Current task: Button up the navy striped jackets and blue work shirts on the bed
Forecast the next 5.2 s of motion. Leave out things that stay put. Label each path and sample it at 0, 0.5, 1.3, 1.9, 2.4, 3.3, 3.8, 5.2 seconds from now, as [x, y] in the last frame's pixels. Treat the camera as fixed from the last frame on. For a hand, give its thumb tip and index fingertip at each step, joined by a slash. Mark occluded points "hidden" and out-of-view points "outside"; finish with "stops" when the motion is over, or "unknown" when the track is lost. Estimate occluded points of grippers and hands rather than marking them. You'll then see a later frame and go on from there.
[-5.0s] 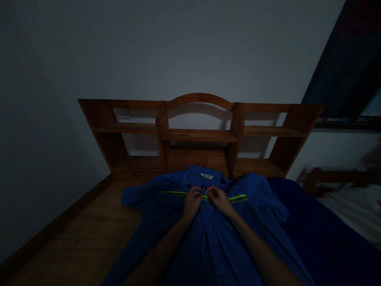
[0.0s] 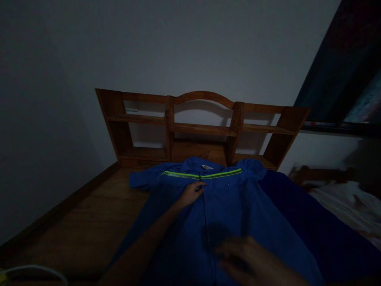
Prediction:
blue work shirt with neon stripe: [207, 218] [206, 207] [210, 214] [209, 212] [209, 215] stops
left hand: [203, 190]/[207, 184] [201, 193]/[203, 182] [206, 190]/[205, 190] [207, 192]/[209, 191] [207, 193]/[206, 192] [207, 193]/[204, 193] [208, 193]/[204, 191] [207, 192]/[204, 188]

